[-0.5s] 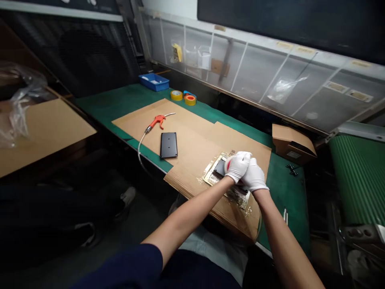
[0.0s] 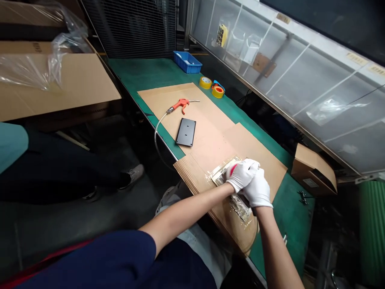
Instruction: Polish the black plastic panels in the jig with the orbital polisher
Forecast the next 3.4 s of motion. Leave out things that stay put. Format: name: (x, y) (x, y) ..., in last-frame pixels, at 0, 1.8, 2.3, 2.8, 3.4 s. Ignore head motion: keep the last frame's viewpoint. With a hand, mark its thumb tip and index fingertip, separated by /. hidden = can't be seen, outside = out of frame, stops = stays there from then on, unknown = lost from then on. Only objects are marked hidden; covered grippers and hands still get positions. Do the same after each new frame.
orbital polisher with red and white pad: (241, 177) (247, 182) (244, 182) (233, 179) (231, 175)
left hand: (253, 168)/(259, 171) (265, 180)/(273, 184) (267, 185)/(268, 186) (264, 202)/(260, 176) (264, 259)/(260, 221)
right hand: (243, 178)/(250, 170) (254, 189)/(258, 182) unknown

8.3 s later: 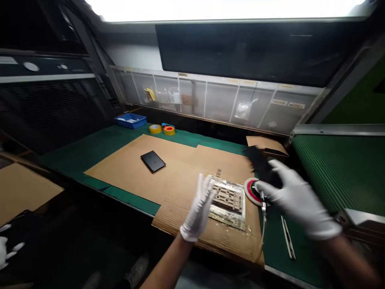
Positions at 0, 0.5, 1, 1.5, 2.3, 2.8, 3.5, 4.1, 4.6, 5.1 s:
black plastic panel: (262, 166) (213, 237) (219, 251) (233, 272) outside outside outside outside outside (224, 200)
metal utility knife: (288, 238) (291, 234) (304, 237) (294, 257) outside outside outside outside outside (286, 221)
left hand: (205, 187)/(201, 173) (211, 224)/(213, 219) (218, 241)/(217, 224) (210, 246)/(218, 244) (217, 276)/(214, 287) (217, 280)/outside (215, 278)/outside (216, 278)/outside (217, 280)/outside (230, 201)/(230, 189)
right hand: (252, 190)/(260, 170) (291, 238)/(298, 238) (293, 240)/(294, 237) (244, 233)/(241, 231) outside/(245, 280) outside outside outside outside (286, 227)/(280, 220)

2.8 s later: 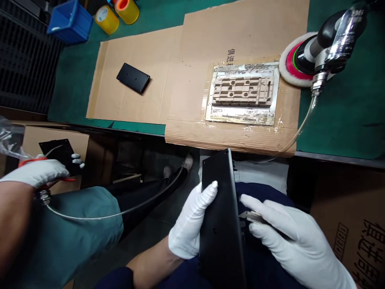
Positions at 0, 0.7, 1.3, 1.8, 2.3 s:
black plastic panel: (221, 218) (221, 218) (222, 218) (222, 219) (227, 90)
metal utility knife: (265, 222) (262, 223) (261, 224) (266, 225) (340, 95)
left hand: (219, 183)/(217, 194) (217, 180)/(219, 193) (218, 180)/(223, 189) (220, 181)/(224, 187) (236, 87)/(238, 68)
right hand: (253, 223)/(240, 198) (252, 224)/(240, 202) (253, 226)/(241, 205) (263, 231)/(244, 213) (332, 106)/(324, 98)

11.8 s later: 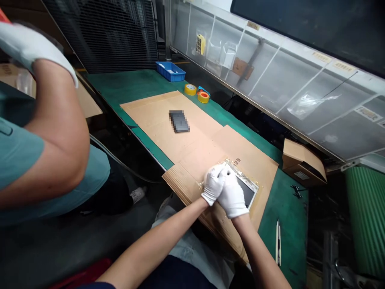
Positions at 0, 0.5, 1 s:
orbital polisher with red and white pad: (218, 181) (233, 193) (240, 200)
left hand: (226, 171)/(232, 175) (250, 185)/(255, 191) (260, 194)/(265, 198)
right hand: (222, 183)/(223, 173) (242, 199)/(245, 191) (251, 208)/(254, 201)

